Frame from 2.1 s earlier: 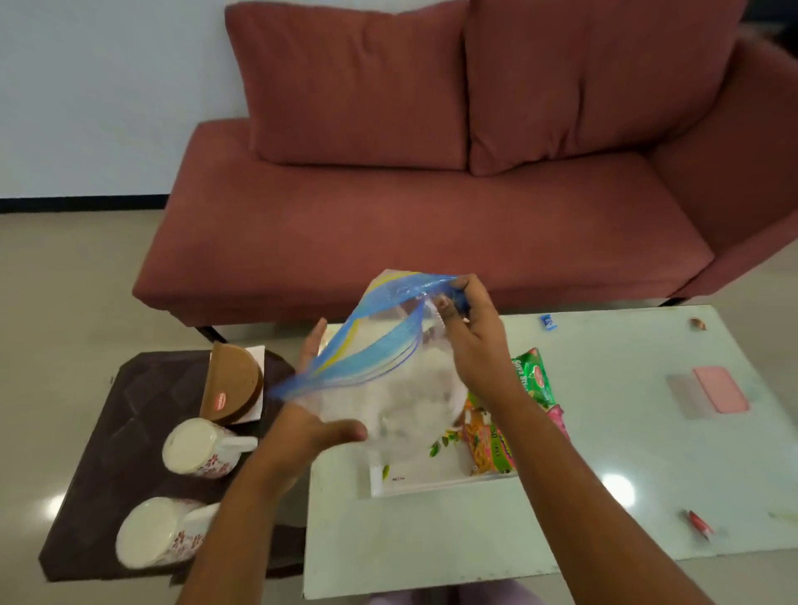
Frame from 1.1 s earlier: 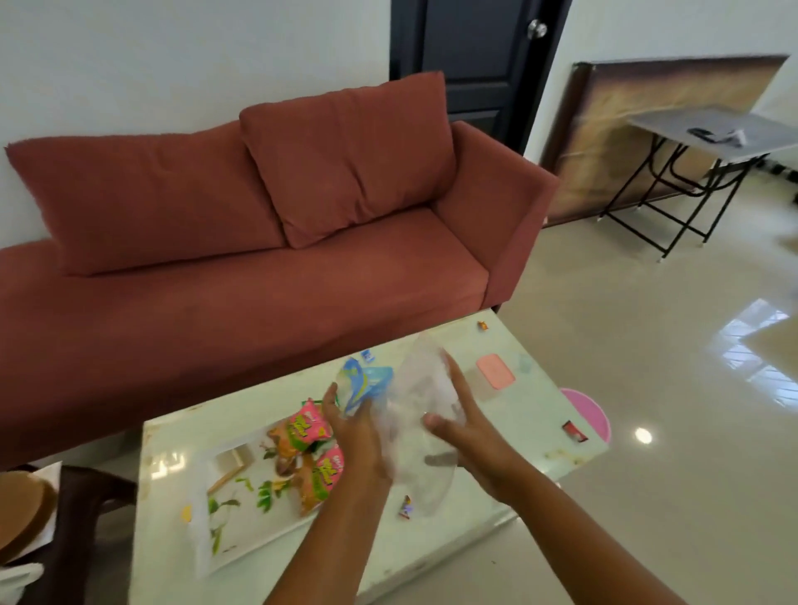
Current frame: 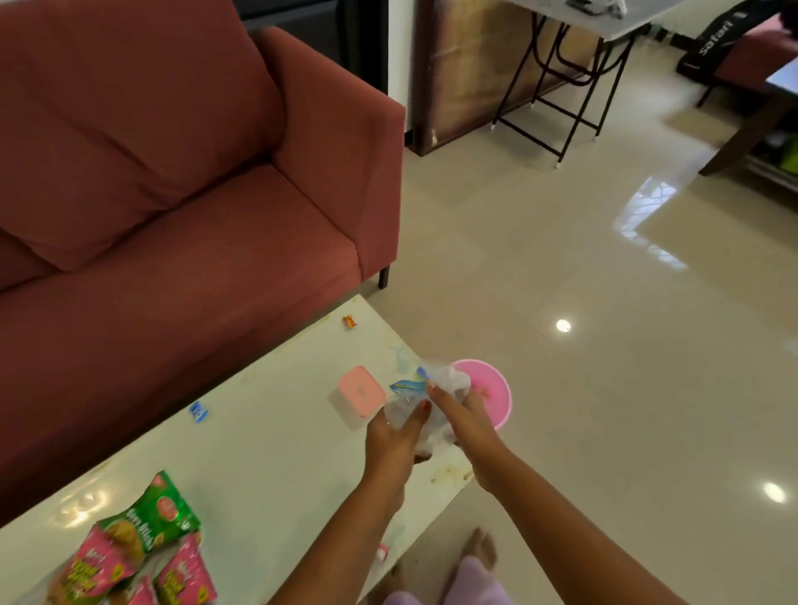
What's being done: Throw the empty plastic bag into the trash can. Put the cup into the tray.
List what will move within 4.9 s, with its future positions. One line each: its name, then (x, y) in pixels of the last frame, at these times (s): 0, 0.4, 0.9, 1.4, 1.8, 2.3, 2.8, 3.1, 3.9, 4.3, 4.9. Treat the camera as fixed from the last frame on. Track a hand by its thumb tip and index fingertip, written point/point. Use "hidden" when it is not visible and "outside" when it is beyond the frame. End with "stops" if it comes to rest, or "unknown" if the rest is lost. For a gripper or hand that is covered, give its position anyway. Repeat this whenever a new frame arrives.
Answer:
clear zip bag with blue seal: (425, 402) (477, 351) (489, 380) (473, 365) (474, 374) (480, 388) (480, 388) hidden hidden hidden hidden
left hand: (429, 402)/(412, 392) (458, 348)/(457, 360) (472, 381)/(472, 378) (476, 383)/(474, 378) (468, 375)/(466, 370) (404, 436)/(400, 432) outside outside outside outside outside
right hand: (423, 388)/(427, 384) (464, 349)/(461, 353) (489, 386)/(499, 394) (481, 389)/(495, 391) (473, 378)/(473, 375) (418, 425)/(413, 421) outside outside outside outside outside

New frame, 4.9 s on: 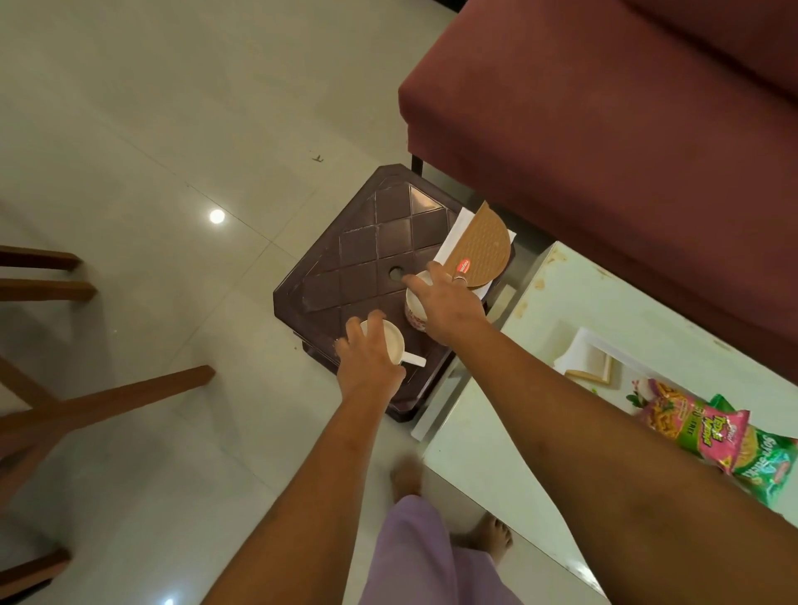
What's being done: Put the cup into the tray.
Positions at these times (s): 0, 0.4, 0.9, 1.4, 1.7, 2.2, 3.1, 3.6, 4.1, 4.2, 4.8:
white floral mug: (384, 342) (397, 348) (552, 401) (605, 432) (606, 431) (601, 432) (607, 437) (608, 436) (610, 434) (613, 434) (634, 437)
white floral mug: (424, 299) (450, 327) (623, 396) (626, 386) (621, 384) (627, 369) (619, 379) (623, 379) (645, 381) stops
left hand: (404, 368)/(377, 315) (418, 381)/(403, 324) (563, 434)/(579, 379) (611, 459)/(628, 412) (611, 454)/(630, 413) (602, 452)/(628, 413) (599, 454)/(638, 424) (598, 455)/(637, 422) (612, 464)/(617, 405) (625, 469)/(616, 405) (631, 454)/(624, 412)
right hand: (433, 328)/(407, 278) (454, 361)/(455, 308) (629, 421)/(653, 377) (634, 414)/(648, 369) (635, 414)/(632, 366) (612, 382)/(653, 360) (642, 408)/(615, 362) (650, 400)/(617, 363) (652, 412)/(666, 367) (643, 429)/(659, 398) (634, 446)/(646, 416)

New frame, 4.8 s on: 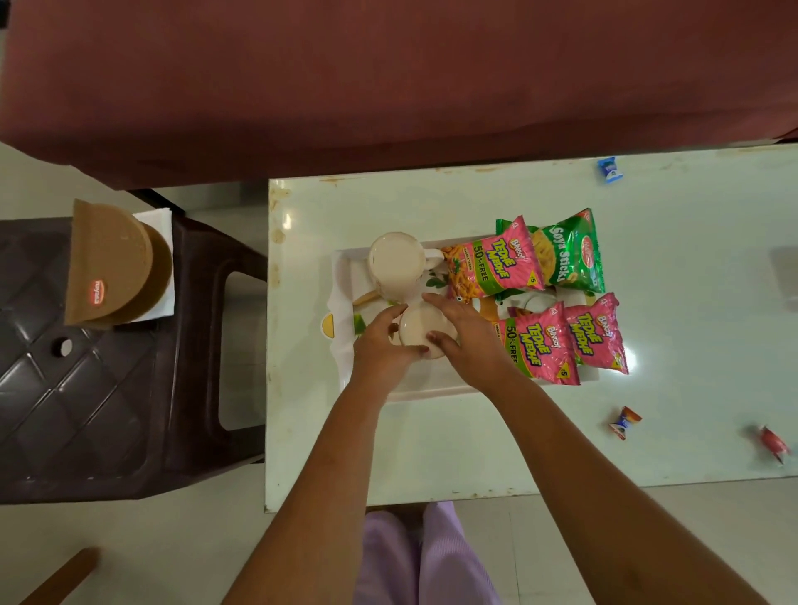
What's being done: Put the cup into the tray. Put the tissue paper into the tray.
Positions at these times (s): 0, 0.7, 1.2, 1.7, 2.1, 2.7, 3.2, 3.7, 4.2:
white floral mug: (397, 263) (403, 260) (413, 264) (401, 269) (401, 271) (415, 272) stops
brown semicircular napkin holder: (117, 266) (117, 266) (117, 266) (117, 266) (117, 266) (117, 266) (113, 259) (130, 244) (357, 314)
left hand: (429, 349)/(405, 308) (429, 276)/(393, 226) (418, 278)/(396, 230) (360, 316)/(362, 277) (360, 329)/(367, 294) (302, 309)/(299, 278) (59, 294)/(34, 273) (138, 297)/(135, 275) (335, 314)/(351, 314)
right hand: (431, 337)/(425, 297) (406, 372)/(416, 296) (399, 363)/(419, 295) (388, 290)/(404, 237) (386, 295)/(400, 241) (335, 287)/(361, 226) (137, 280)/(153, 267) (127, 244)/(136, 249) (345, 338)/(375, 312)

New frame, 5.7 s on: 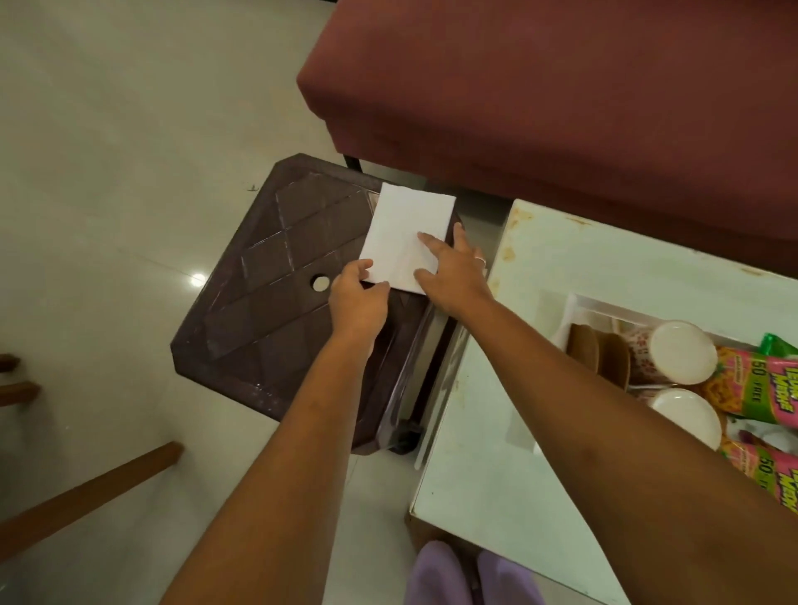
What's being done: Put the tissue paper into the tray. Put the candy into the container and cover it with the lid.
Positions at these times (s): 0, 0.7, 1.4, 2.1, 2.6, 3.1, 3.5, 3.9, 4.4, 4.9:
white tissue paper: (407, 237) (408, 242) (466, 279) (615, 350) (606, 355) (598, 353) (601, 357) (604, 367) (594, 384) (594, 384)
left hand: (383, 283)/(372, 262) (384, 272)/(360, 264) (456, 305)/(448, 296) (620, 371)/(622, 345) (607, 392)/(612, 368) (591, 382)/(598, 371) (591, 386)/(594, 379) (610, 401)/(611, 389) outside outside
right hand: (418, 269)/(423, 232) (429, 257)/(432, 239) (487, 277)/(495, 264) (626, 373)/(642, 348) (632, 396)/(614, 379) (597, 387)/(576, 381) (597, 386)/(588, 364) (613, 435)/(619, 395) outside outside

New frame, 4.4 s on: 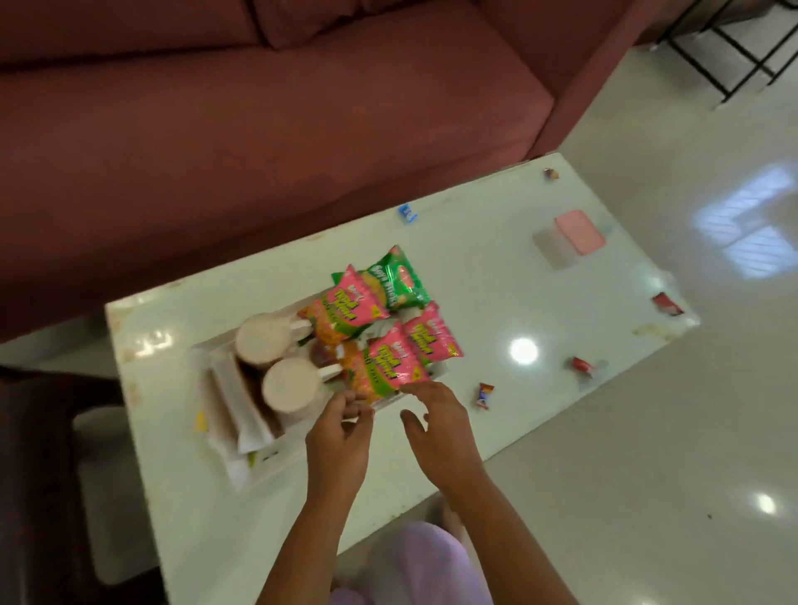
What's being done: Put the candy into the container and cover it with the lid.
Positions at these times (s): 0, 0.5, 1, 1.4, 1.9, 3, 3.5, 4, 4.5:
white floral mug: (294, 387) (294, 387) (294, 387) (294, 387) (312, 368) (453, 306) stops
white floral mug: (266, 341) (266, 341) (266, 341) (266, 341) (286, 323) (427, 267) stops
brown semicircular napkin holder: (239, 399) (239, 399) (239, 399) (239, 399) (263, 386) (410, 314) stops
white tissue paper: (239, 402) (239, 402) (239, 402) (239, 402) (259, 386) (406, 318) stops
white serving tray with leaf print: (322, 371) (322, 371) (322, 371) (333, 361) (347, 351) (469, 295) stops
small clear plastic container: (572, 240) (572, 240) (572, 240) (572, 240) (572, 240) (572, 240) (572, 240) (571, 239) (589, 238)
pink container lid: (580, 232) (580, 232) (580, 232) (580, 232) (580, 232) (580, 232) (580, 232) (573, 233) (606, 236)
left hand: (368, 410)/(371, 398) (487, 418)/(493, 406) (232, 444)/(213, 435) (190, 412)/(203, 427) (199, 371)/(239, 376) (365, 302)/(377, 315) (391, 261)/(372, 261) (577, 239)/(569, 223) (612, 254)/(586, 213)
right hand: (404, 411)/(399, 382) (526, 394)/(513, 377) (455, 314)/(446, 318) (410, 299)/(405, 316) (424, 296)/(421, 306) (530, 247)/(526, 260) (569, 233)/(572, 239) (570, 252)/(585, 223) (619, 255)/(598, 212)

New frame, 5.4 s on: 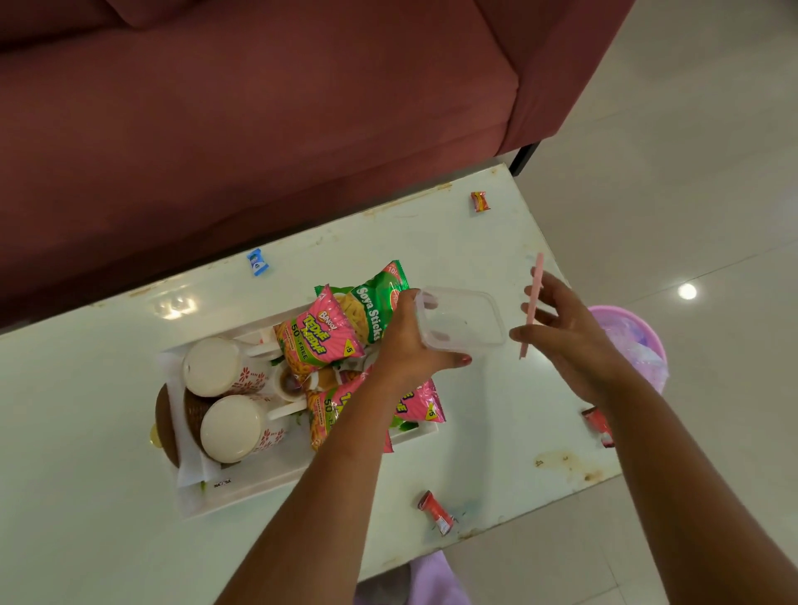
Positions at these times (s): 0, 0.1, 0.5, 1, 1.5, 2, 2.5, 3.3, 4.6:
small clear plastic container: (459, 319) (462, 318) (461, 333) (486, 366) (470, 457) (363, 509) (354, 514) stops
pink container lid: (532, 304) (544, 299) (526, 329) (518, 329) stops
red and white wrapped candy: (436, 511) (436, 511) (436, 511) (436, 511) (436, 511) (427, 507) (403, 494) hidden (392, 525)
orange and blue wrapped candy: (284, 534) (284, 534) (284, 534) (284, 534) (284, 534) (284, 534) (290, 526) (301, 546) (362, 512)
left hand: (469, 361)/(436, 304) (474, 358)/(439, 302) (472, 370)/(445, 310) (496, 409)/(458, 344) (473, 513)/(436, 442) (375, 565)/(325, 506) (315, 566)/(275, 518) (308, 556)/(296, 541) (531, 470)/(531, 456)
right hand: (508, 331)/(520, 278) (537, 309)/(531, 292) (531, 333)/(537, 325) (536, 360)/(529, 351) (510, 439)/(492, 432) (422, 541)/(421, 501) (388, 509)/(394, 493) (366, 518)/(360, 501) (591, 441)/(588, 407)

